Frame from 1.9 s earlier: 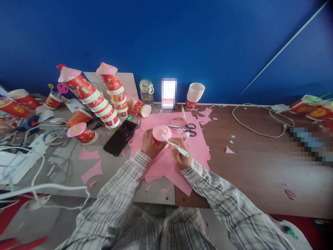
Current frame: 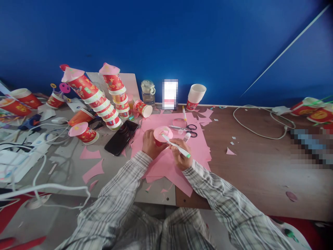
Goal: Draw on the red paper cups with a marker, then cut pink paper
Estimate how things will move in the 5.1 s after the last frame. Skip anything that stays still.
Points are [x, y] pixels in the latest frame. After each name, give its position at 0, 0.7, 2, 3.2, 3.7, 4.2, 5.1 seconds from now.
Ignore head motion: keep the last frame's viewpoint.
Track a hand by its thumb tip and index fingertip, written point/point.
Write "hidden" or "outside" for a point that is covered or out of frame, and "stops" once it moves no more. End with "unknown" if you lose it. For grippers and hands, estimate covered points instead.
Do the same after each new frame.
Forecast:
white marker with green end: [177, 147] [178, 147] [180, 146] [179, 145] [180, 145] [182, 145] [185, 144]

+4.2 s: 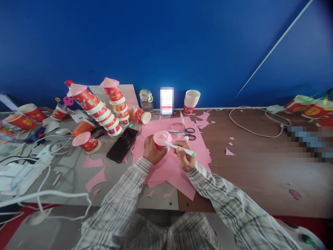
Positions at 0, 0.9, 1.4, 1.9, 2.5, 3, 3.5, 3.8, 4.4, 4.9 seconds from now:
white marker with green end: [181, 149] [183, 147] [184, 147] [181, 147] [182, 146] [184, 144] [179, 146] [177, 146] [180, 144] [183, 139]
right hand: [178, 148]/[173, 145] [182, 146]/[175, 144] [183, 145]/[176, 144] [180, 146]/[174, 145] [180, 145]/[175, 143] [183, 142]/[177, 142] [178, 145]/[172, 143] [176, 146]/[171, 143] [180, 143]/[174, 141] [182, 142]/[179, 133]

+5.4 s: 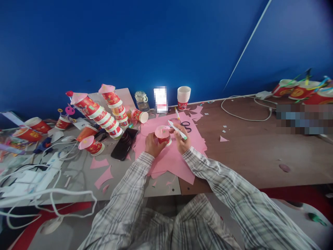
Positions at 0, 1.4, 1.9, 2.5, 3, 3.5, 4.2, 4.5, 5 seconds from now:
white marker with green end: [178, 131] [175, 132] [174, 143] [174, 144] [175, 142] [174, 143] [173, 142] stops
right hand: [176, 131]/[174, 127] [172, 133]/[172, 125] [170, 143]/[166, 136] [169, 143]/[165, 138] [170, 141]/[166, 137] stops

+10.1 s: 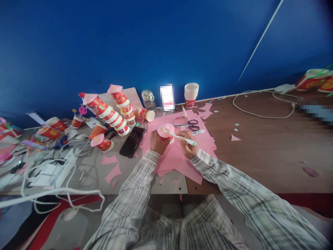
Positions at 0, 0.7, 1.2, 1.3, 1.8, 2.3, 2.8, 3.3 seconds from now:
right hand: [181, 138]/[176, 135] [180, 138]/[175, 136] [179, 139]/[174, 137] [177, 141]/[173, 139] [174, 142]/[171, 139] stops

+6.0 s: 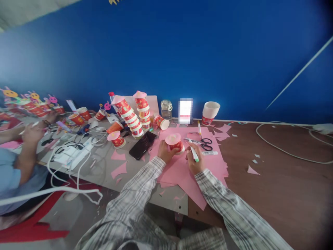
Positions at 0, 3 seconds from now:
red paper cup with pink paper cone top: [174, 143] [116, 134]
left hand: [177, 149]/[171, 140] [153, 138]/[154, 140]

